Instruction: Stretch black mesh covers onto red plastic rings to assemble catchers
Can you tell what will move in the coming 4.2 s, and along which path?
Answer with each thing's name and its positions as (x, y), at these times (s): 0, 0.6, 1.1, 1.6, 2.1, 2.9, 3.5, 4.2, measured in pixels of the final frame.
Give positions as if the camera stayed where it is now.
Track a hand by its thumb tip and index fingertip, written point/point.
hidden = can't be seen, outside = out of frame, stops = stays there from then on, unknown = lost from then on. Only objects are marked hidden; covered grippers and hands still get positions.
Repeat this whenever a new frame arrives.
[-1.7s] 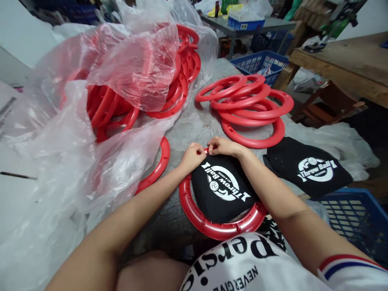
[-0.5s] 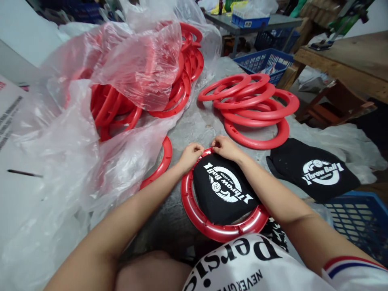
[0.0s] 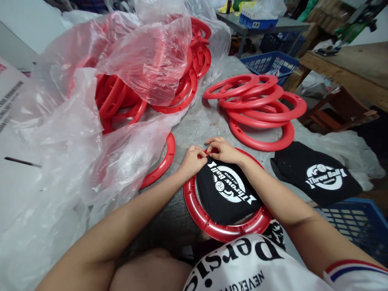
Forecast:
red plastic ring: (228, 195) (228, 194) (228, 194) (227, 194) (228, 195) (220, 206) stops
black mesh cover with white logo: (228, 189) (228, 189) (228, 189) (227, 189) (228, 189) (221, 198) stops
left hand: (204, 158)/(206, 158) (206, 159)/(206, 159) (203, 157)/(204, 158) (202, 157)/(204, 158) (203, 156)/(203, 158) (204, 162)/(207, 162) (204, 162)/(206, 162) (207, 177)/(198, 179)
right hand: (210, 156)/(207, 154) (211, 157)/(209, 156) (210, 155)/(210, 155) (210, 153)/(211, 155) (209, 152)/(210, 155) (236, 156)/(236, 156) (234, 153)/(233, 152) (210, 161)/(208, 158)

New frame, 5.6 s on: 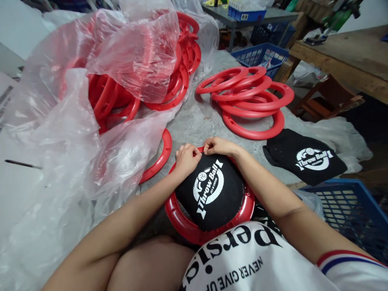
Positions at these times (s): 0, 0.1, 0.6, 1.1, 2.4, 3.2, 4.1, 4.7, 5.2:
black mesh cover with white logo: (210, 191) (210, 191) (209, 190) (209, 189) (209, 190) (212, 190) (217, 189) stops
left hand: (198, 154)/(199, 156) (198, 154)/(199, 156) (196, 151)/(197, 154) (197, 153)/(197, 155) (189, 156)/(190, 158) (184, 160)/(192, 157) (201, 156)/(203, 158) (198, 154)/(200, 156) (192, 155)/(198, 153)
right hand: (206, 154)/(206, 154) (205, 154)/(206, 154) (205, 152)/(206, 153) (206, 152)/(207, 153) (198, 153)/(198, 155) (205, 156)/(203, 152) (208, 155)/(208, 155) (207, 152)/(207, 153) (207, 150)/(205, 150)

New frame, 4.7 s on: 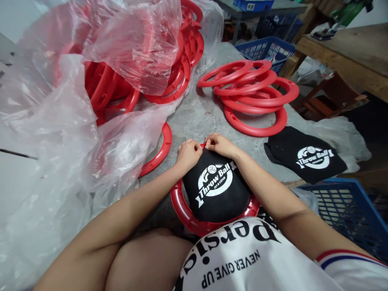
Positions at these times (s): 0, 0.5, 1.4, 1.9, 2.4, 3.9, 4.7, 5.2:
red plastic ring: (215, 191) (216, 190) (216, 190) (216, 191) (220, 184) (219, 188) (225, 181) (214, 191)
black mesh cover with white logo: (216, 185) (217, 185) (215, 185) (216, 184) (221, 179) (220, 181) (225, 175) (215, 185)
left hand: (198, 149)/(201, 151) (192, 149)/(198, 148) (192, 153)/(192, 156) (192, 154)/(192, 156) (188, 147)/(193, 145) (201, 146)/(203, 148) (197, 156)/(199, 157) (203, 158)/(203, 157)
right hand: (207, 148)/(208, 149) (208, 145)/(206, 146) (199, 151)/(199, 152) (199, 150)/(200, 152) (215, 143)/(214, 145) (210, 145)/(211, 147) (219, 145)/(217, 142) (225, 155)/(224, 151)

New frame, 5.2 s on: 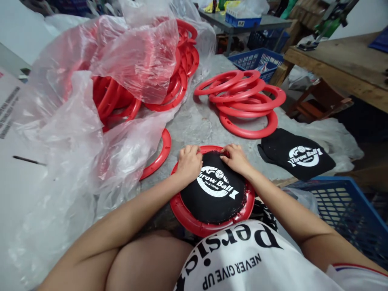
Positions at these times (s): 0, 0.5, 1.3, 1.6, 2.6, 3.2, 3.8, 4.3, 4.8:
left hand: (201, 160)/(201, 159) (206, 157)/(204, 152) (200, 151)/(200, 153) (199, 150)/(200, 152) (198, 149)/(199, 151) (201, 150)/(201, 152) (199, 159)/(196, 156) (194, 155)/(195, 155) (193, 152)/(194, 154)
right hand: (221, 156)/(220, 154) (221, 156)/(221, 155) (207, 150)/(207, 152) (208, 149)/(208, 151) (208, 148)/(208, 150) (207, 148)/(207, 148) (208, 149)/(206, 149) (206, 149)/(203, 149) (201, 152)/(201, 152)

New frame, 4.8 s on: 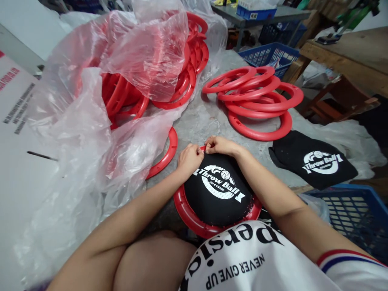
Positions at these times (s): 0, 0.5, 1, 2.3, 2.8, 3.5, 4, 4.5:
right hand: (208, 153)/(208, 153) (208, 151)/(209, 152) (208, 150)/(209, 152) (208, 151)/(208, 152) (208, 150)/(209, 152) (202, 155)/(201, 155) (199, 153)/(200, 155) (199, 152)/(200, 154)

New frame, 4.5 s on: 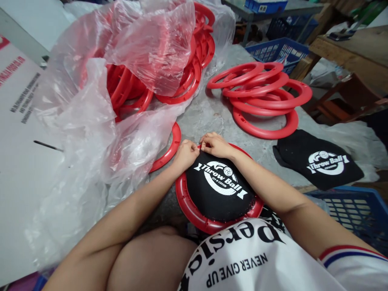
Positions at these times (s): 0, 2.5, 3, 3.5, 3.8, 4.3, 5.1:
right hand: (202, 148)/(203, 150) (201, 149)/(202, 149) (201, 153)/(200, 149) (212, 148)/(211, 146) (218, 150)/(218, 148) stops

